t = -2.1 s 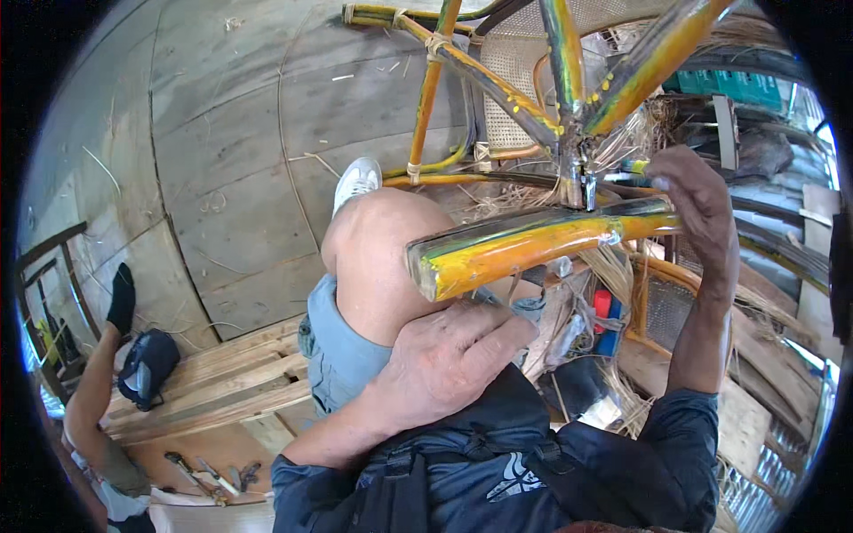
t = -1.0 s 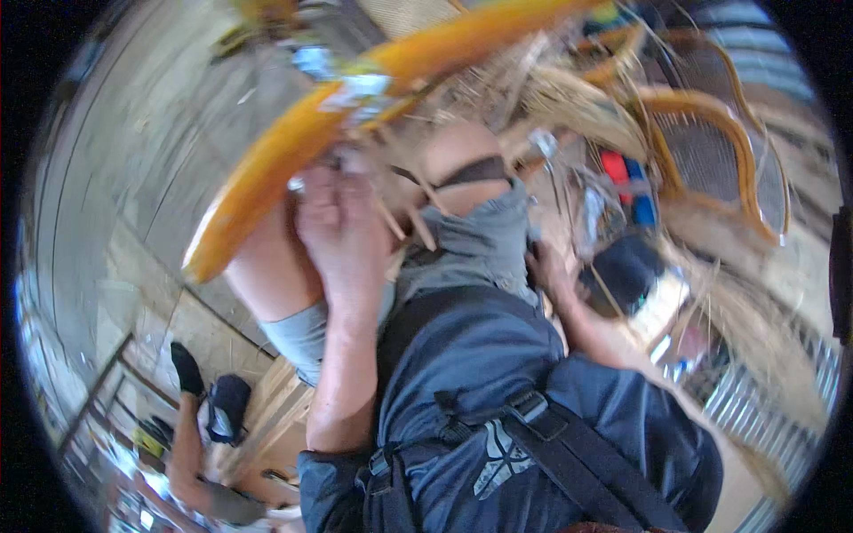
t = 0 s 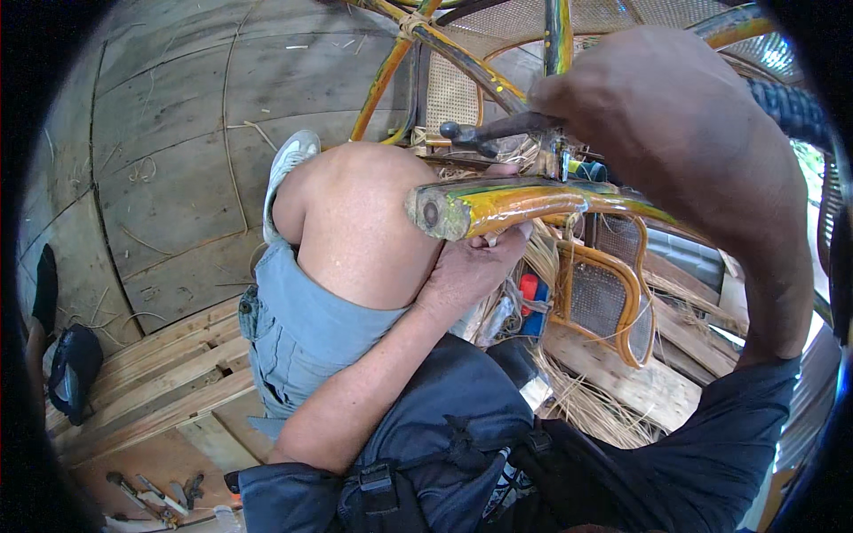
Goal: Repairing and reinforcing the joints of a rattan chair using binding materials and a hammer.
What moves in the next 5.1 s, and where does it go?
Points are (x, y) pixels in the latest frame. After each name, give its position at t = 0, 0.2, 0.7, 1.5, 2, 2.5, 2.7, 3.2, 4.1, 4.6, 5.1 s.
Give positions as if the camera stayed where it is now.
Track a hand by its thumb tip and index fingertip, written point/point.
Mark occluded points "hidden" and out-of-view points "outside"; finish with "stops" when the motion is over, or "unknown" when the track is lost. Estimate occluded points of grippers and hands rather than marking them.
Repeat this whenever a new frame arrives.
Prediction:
hammer with dark handle: (500, 129) (517, 134) (493, 125) (652, 75) (494, 337) (467, 342) stops
thin glue applicator stick: hidden hidden hidden hidden hidden (466, 271) (472, 272) (488, 275) hidden hidden hidden
left hand: (521, 229)/(508, 185) (523, 225)/(514, 186) (527, 223)/(522, 201) (518, 222)/(509, 172) (462, 262)/(471, 252) (439, 289)/(440, 284) (489, 286)/(494, 279) (442, 136)/(436, 127) (448, 88)/(407, 86) (474, 88)/(436, 89) (447, 83)/(419, 71)
right hand: (589, 111)/(581, 95) (582, 102)/(581, 98) (598, 112)/(589, 101) (718, 155)/(708, 112) (478, 338)/(469, 344) (467, 291)/(472, 286) (469, 297)/(469, 292) (490, 291)/(492, 284) (491, 260)/(489, 260) (492, 262)/(489, 261) (495, 244)/(492, 244)

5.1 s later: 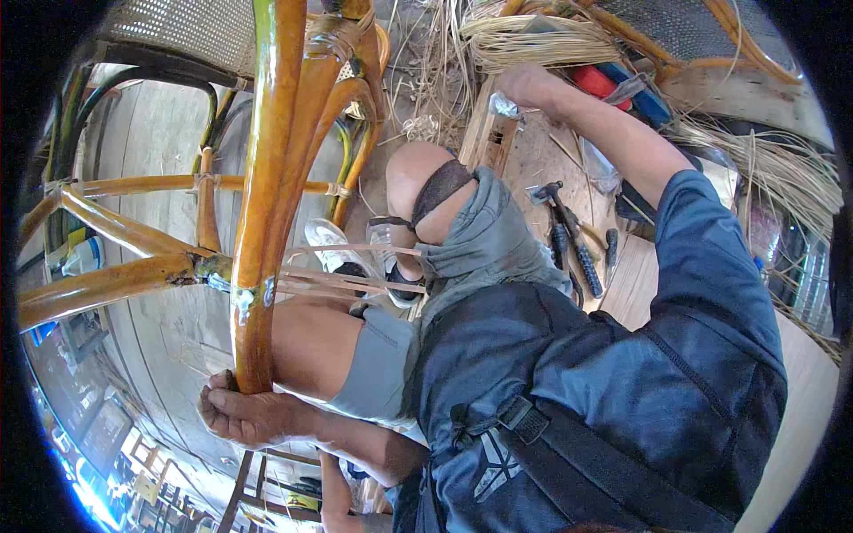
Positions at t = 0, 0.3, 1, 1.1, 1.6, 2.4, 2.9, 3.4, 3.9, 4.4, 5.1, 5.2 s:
thin glue applicator stick: hidden (541, 109) (316, 156) (228, 241) (219, 215) (233, 276) (205, 243) (224, 216) (190, 248) (530, 100) (529, 91) (528, 90)
left hand: (207, 397)/(207, 384) (208, 393)/(211, 383) (236, 374)/(228, 367) (237, 372)/(229, 365) (239, 371)/(229, 367) (239, 365)/(228, 368) (237, 372)/(229, 370) (241, 375)/(231, 369) (234, 382)/(230, 377) (214, 386)/(210, 378) (220, 391)/(227, 384) (221, 395)/(226, 389)
right hand: (508, 91)/(509, 90) (536, 95)/(535, 91) (387, 98)/(356, 88) (254, 168)/(236, 171) (220, 176)/(213, 171) (223, 248)/(225, 237) (202, 210)/(191, 214) (228, 183)/(218, 186) (194, 179)/(189, 164) (547, 93)/(543, 91) (542, 84)/(542, 82) (566, 84)/(559, 80)

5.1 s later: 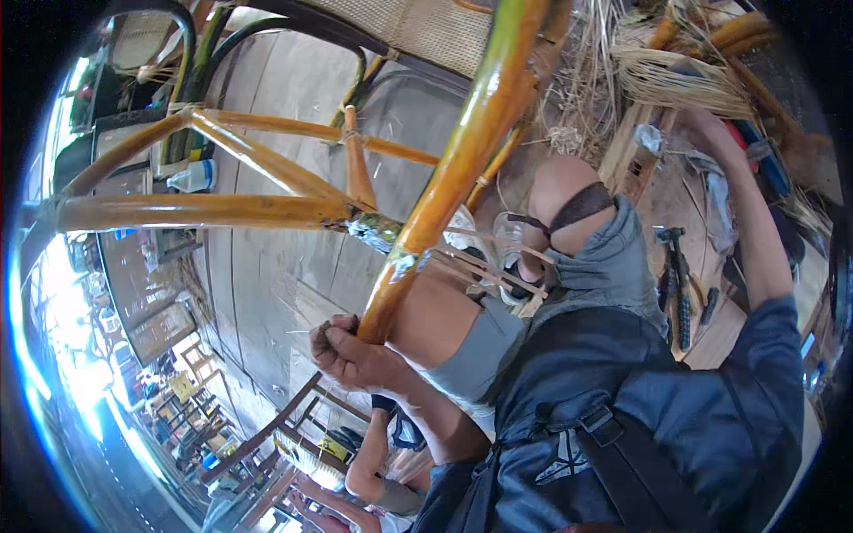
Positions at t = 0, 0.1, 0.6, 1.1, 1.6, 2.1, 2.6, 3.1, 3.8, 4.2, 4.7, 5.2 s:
thin glue applicator stick: (671, 132) (671, 131) (374, 211) (373, 223) (379, 217) (387, 180) (402, 167) (390, 176) (409, 182) (381, 174) (362, 205) (375, 186)
left hand: (326, 331)/(336, 326) (327, 334)/(333, 330) (342, 323)/(343, 317) (343, 326)/(344, 320) (341, 326)/(341, 320) (339, 330)/(339, 322) (343, 330)/(338, 323) (343, 329)/(336, 323) (344, 329)/(340, 324) (338, 326)/(340, 320) stops
right hand: (682, 126)/(682, 123) (705, 135)/(698, 128) (475, 227)/(441, 192) (461, 270)/(428, 233) (406, 190)/(394, 180) (389, 137)/(383, 141) (390, 119)/(390, 110) (380, 125)/(375, 122) (415, 149)/(408, 149) (403, 141)/(396, 142) (397, 164)/(397, 158) (385, 132)/(386, 135)

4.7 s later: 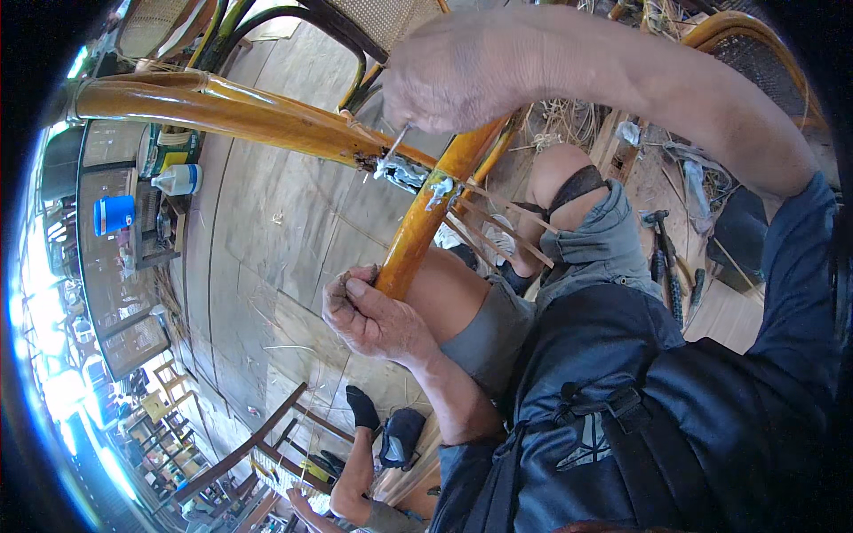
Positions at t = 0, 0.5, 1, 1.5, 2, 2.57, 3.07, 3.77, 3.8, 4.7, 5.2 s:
thin glue applicator stick: (393, 149) (395, 147) (655, 143) hidden hidden (574, 100) (474, 154) hidden hidden (637, 140) (637, 140)
left hand: (349, 282)/(353, 277) (344, 288)/(349, 281) (314, 306)/(307, 298) (331, 277)/(316, 275) (344, 273)/(331, 283) (379, 279)/(362, 291) (386, 280)/(374, 297) (374, 285)/(361, 299) (375, 284)/(362, 298) (324, 301)/(301, 290) (469, 281)/(453, 258)
right hand: (434, 110)/(430, 109) (417, 93)/(414, 99) (711, 130)/(703, 116) (632, 128)/(633, 130) (650, 134)/(654, 135) (623, 76)/(610, 65) (470, 162)/(461, 137) (435, 139)/(429, 125) (432, 134)/(425, 120) (663, 143)/(663, 134) (521, 251)/(504, 235)

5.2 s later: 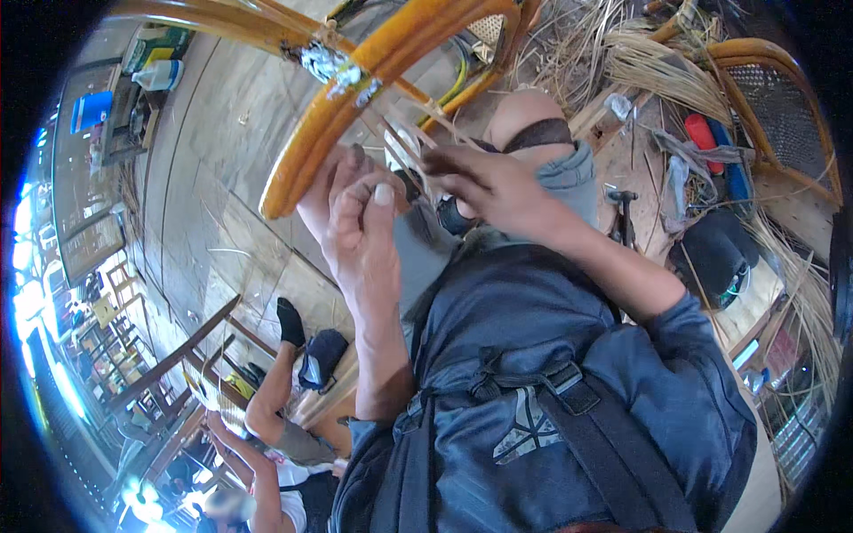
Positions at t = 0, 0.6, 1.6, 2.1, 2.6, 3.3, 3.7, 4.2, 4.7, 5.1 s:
rattan binding strip: (407, 157) (381, 130) (397, 118) (427, 165) (408, 125) (332, 92) (339, 76) (329, 88) (318, 80) (325, 84)
left hand: (377, 193)/(367, 165) (341, 141)/(331, 123) (337, 132)/(340, 109) (335, 133)/(336, 106) (339, 132)/(339, 105) (272, 114)/(260, 102) (319, 82)/(305, 71) (302, 62)/(282, 59) (299, 61)/(292, 57) (306, 61)/(293, 55)
right hand: (450, 178)/(438, 157) (395, 163)/(399, 148) (426, 138)/(437, 125) (434, 174)/(419, 158) (442, 168)/(425, 157) (271, 71)/(293, 43) (290, 39)/(318, 36) (408, 149)/(408, 137) (343, 96)/(336, 131) (348, 96)/(336, 129)

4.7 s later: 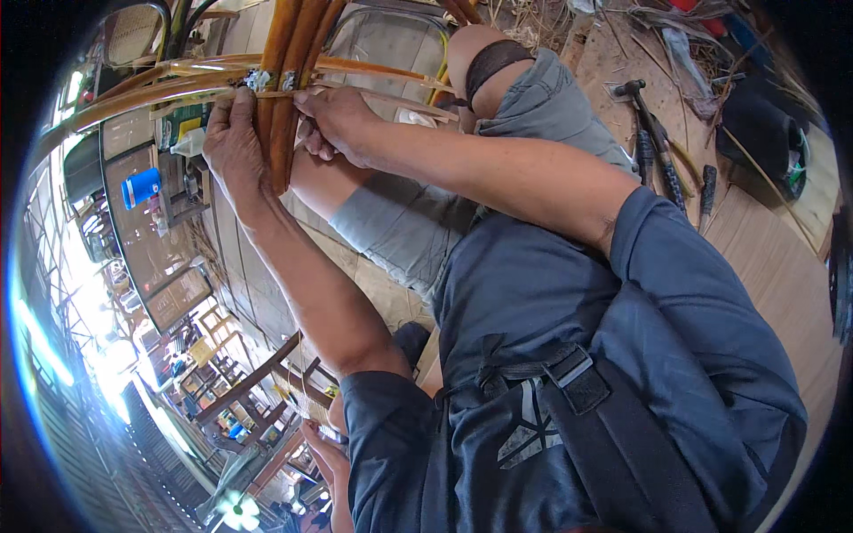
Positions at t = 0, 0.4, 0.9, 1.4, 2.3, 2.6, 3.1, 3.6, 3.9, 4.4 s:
hammer with dark handle: (652, 136) (652, 136) (652, 136) (652, 136) (517, 39) (420, 99) (421, 91) (428, 222) (391, 206) (391, 206)
rattan binding strip: (271, 93) (277, 94) (283, 94) (284, 99) (286, 93) (282, 88) (286, 89) (293, 89) (296, 85) (287, 79)
left hand: (244, 88)/(247, 88) (249, 86)/(248, 86) (257, 87)/(260, 93) (248, 88)/(251, 92) (273, 86)/(269, 92) (271, 82)/(266, 92) (272, 84)/(266, 93) (270, 81)/(270, 92) (271, 83)/(270, 88) (276, 77)/(268, 72)
right hand: (298, 96)/(304, 124) (300, 94)/(304, 122) (315, 112)/(329, 124) (572, 47)/(572, 44) (559, 89)/(547, 65) (472, 105)/(463, 82) (445, 96)/(441, 67) (464, 204)/(470, 182) (389, 121)/(340, 106) (338, 77)/(277, 70)

